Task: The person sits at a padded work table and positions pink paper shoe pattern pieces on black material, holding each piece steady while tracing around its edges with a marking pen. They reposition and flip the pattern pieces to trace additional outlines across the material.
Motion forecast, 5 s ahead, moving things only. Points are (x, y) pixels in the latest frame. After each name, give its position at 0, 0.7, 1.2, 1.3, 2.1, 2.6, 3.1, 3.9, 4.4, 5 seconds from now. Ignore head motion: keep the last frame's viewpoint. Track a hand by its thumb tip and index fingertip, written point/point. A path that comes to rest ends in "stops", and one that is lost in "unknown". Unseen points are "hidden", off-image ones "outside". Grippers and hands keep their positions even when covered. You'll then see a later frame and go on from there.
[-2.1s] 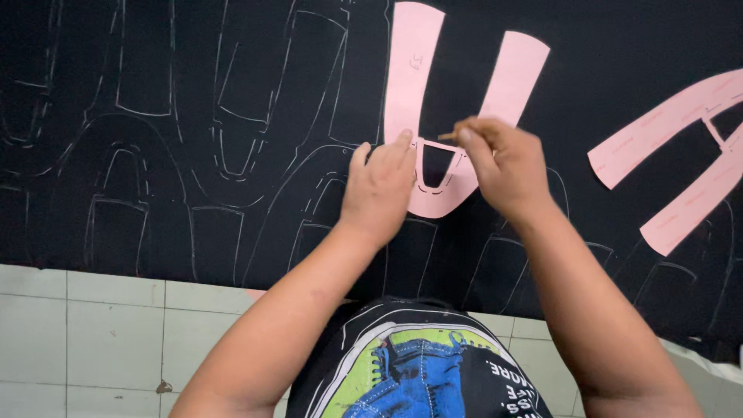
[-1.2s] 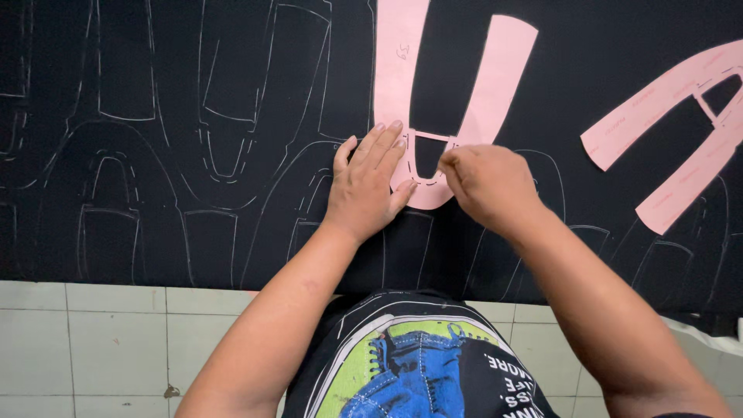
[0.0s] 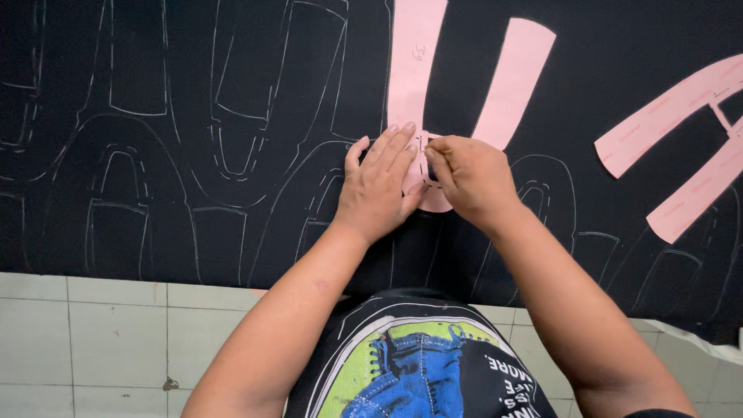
thin gold marking pen: (427, 147) (428, 175) (429, 182) (433, 186) (444, 185) (467, 168) (488, 163) (491, 152) (479, 148) (424, 139)
right hand: (430, 149)/(433, 144) (432, 179)/(433, 175) (436, 189)/(435, 181) (437, 192)/(438, 187) (448, 193)/(449, 187) (467, 173)/(468, 168) (473, 162)/(474, 158) (486, 150)/(486, 147) (469, 145)/(472, 140) (424, 143)/(425, 136)

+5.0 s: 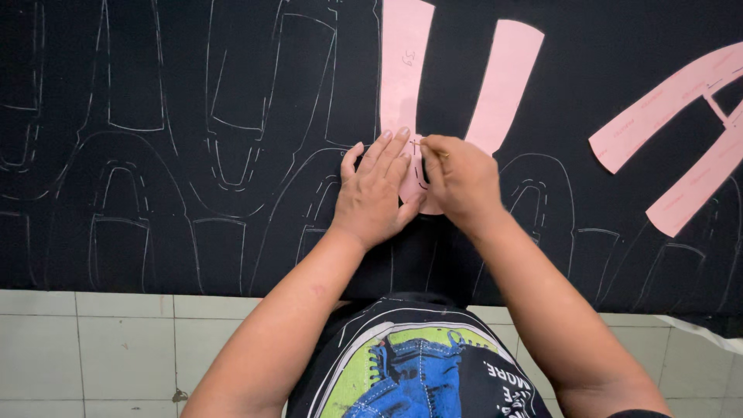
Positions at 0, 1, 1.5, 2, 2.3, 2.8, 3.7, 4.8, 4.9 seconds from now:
pink U-shaped paper shoe pattern: (438, 139) (425, 136) (419, 135) outside (534, 1) (502, 10) (497, 17) stops
pink U-shaped paper shoe pattern: (717, 110) outside stops
thin gold marking pen: (421, 143) (611, 152) (524, 34) (583, 81) (616, 107) (563, 118) stops
left hand: (419, 195)/(408, 156) (417, 210)/(413, 154) (407, 213)/(394, 139) (402, 197)/(371, 126) (386, 178)/(372, 131) (403, 146)/(393, 110) (396, 135)/(395, 117) (399, 138)/(393, 124) (401, 138)/(394, 123)
right hand: (422, 147)/(422, 139) (607, 158)/(607, 137) (493, 49)/outside (725, 32)/(731, 17) (589, 115)/(594, 104) (539, 128)/(542, 113) (537, 128)/(543, 119) stops

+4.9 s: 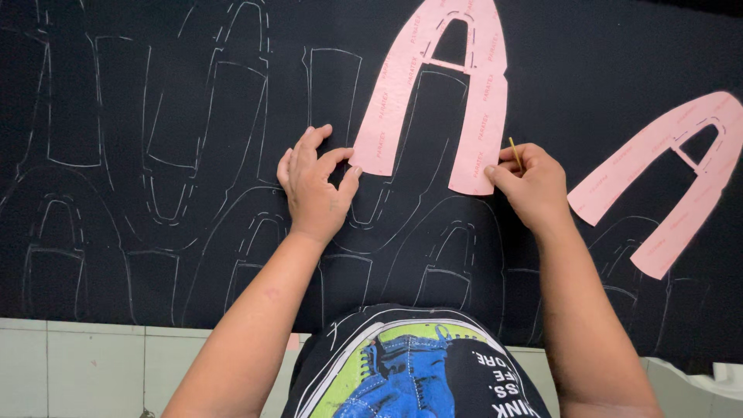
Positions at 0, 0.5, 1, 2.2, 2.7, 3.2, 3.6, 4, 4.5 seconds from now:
thin gold marking pen: (515, 154) (514, 156) (509, 154) (507, 156) (509, 158) (509, 158) (504, 159) (502, 156) (464, 86)
left hand: (359, 171)/(352, 157) (359, 173)/(351, 157) (357, 173)/(351, 158) (356, 174)/(350, 159) (336, 169)/(349, 159) (349, 170)/(350, 161) (357, 170)/(366, 157) (449, 165)/(405, 102) (467, 176)/(416, 103)
right hand: (490, 168)/(499, 160) (489, 170)/(503, 146) (489, 170)/(507, 142) (486, 172)/(504, 146) (485, 172)/(503, 145) (486, 173)/(503, 145) (483, 173)/(502, 146) (483, 174)/(501, 147) (471, 92)/(464, 92)

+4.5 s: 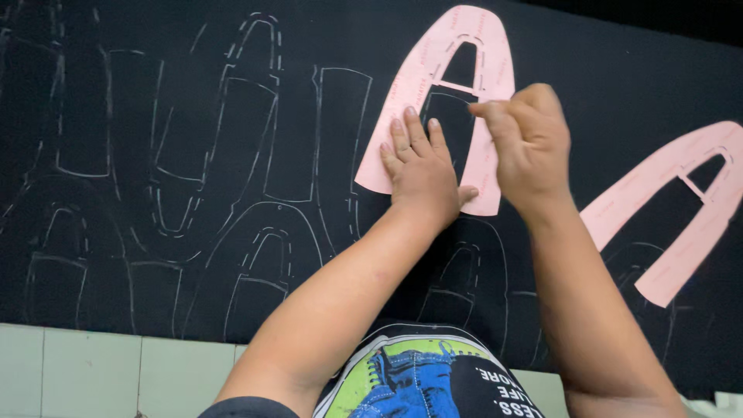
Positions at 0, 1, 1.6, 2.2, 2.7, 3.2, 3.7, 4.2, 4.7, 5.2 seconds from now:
thin gold marking pen: (478, 107) (534, 126) (531, 126) (527, 119) (383, 160) (363, 169) (396, 109) (434, 42) (462, 10) (489, 2)
left hand: (477, 193)/(428, 119) (371, 195)/(367, 159) (372, 198)/(369, 164) (416, 184)/(410, 150) (460, 204)/(435, 155) (461, 197)/(454, 166) (474, 204)/(459, 158) (470, 205)/(450, 117) (447, 175)/(484, 122) (459, 182)/(485, 120)
right hand: (486, 113)/(478, 112) (508, 139)/(519, 115) (508, 139)/(517, 115) (504, 138)/(520, 112) (390, 151)/(385, 149) (360, 163)/(364, 160) (392, 138)/(381, 139) (423, 34)/(424, 34) outside outside

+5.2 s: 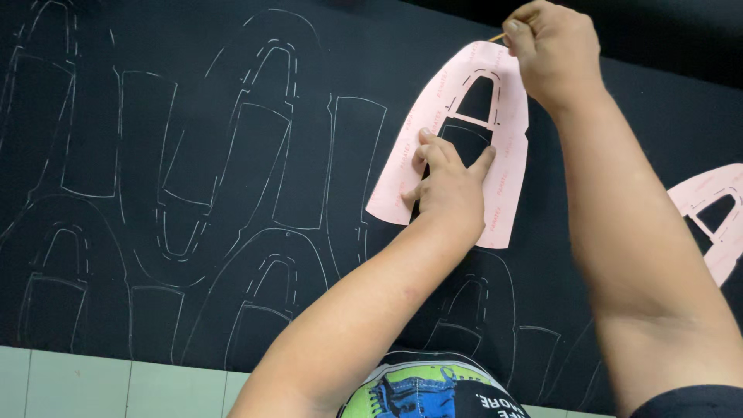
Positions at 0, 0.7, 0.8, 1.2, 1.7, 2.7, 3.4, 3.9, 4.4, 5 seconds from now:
thin gold marking pen: (502, 35) (543, 114) (546, 117) (529, 209) (521, 248) (481, 249) (485, 249) (472, 229) (484, 215) (497, 148)
left hand: (466, 205)/(492, 144) (469, 218)/(490, 146) (470, 220)/(489, 146) (469, 222)/(488, 146) (469, 223)/(484, 141) (462, 220)/(449, 128) (461, 215)/(443, 133) (458, 212)/(442, 134) (404, 175)/(413, 149) (392, 178)/(415, 152)
right hand: (506, 11)/(501, 19) (555, 107)/(548, 110) (552, 110)/(545, 113) (533, 201)/(529, 202) (524, 250)/(521, 244) (478, 253)/(476, 247) (483, 250)/(484, 245) (473, 236)/(476, 234) (478, 215)/(481, 212) (494, 147)/(498, 145)

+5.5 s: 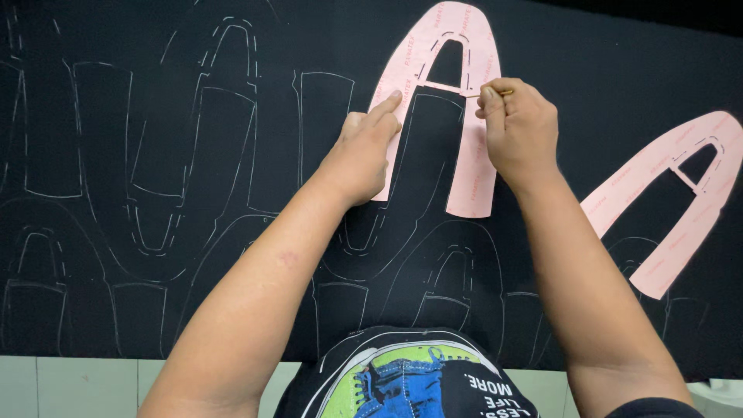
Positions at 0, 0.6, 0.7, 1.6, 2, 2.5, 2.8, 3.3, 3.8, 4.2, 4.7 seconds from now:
thin gold marking pen: (488, 94) (484, 90) (477, 90) (491, 36) (485, 25) (449, 65) (453, 74) (449, 82) (437, 82) (416, 120) (406, 201)
left hand: (378, 157)/(399, 128) (378, 157)/(400, 127) (377, 157)/(400, 126) (380, 164)/(404, 129) (379, 161)/(404, 132) (384, 160)/(407, 132) (385, 159)/(405, 130) (386, 163)/(405, 131) (389, 164)/(405, 131) (388, 165)/(405, 127) (391, 170)/(405, 127)
right hand: (487, 91)/(486, 93) (484, 84)/(483, 86) (480, 85)/(482, 87) (489, 24)/(486, 32) (484, 7)/(480, 13) (447, 58)/(445, 67) (453, 67)/(451, 71) (448, 79)/(447, 80) (436, 76)/(439, 77) (425, 127)/(422, 118) (409, 210)/(408, 202)

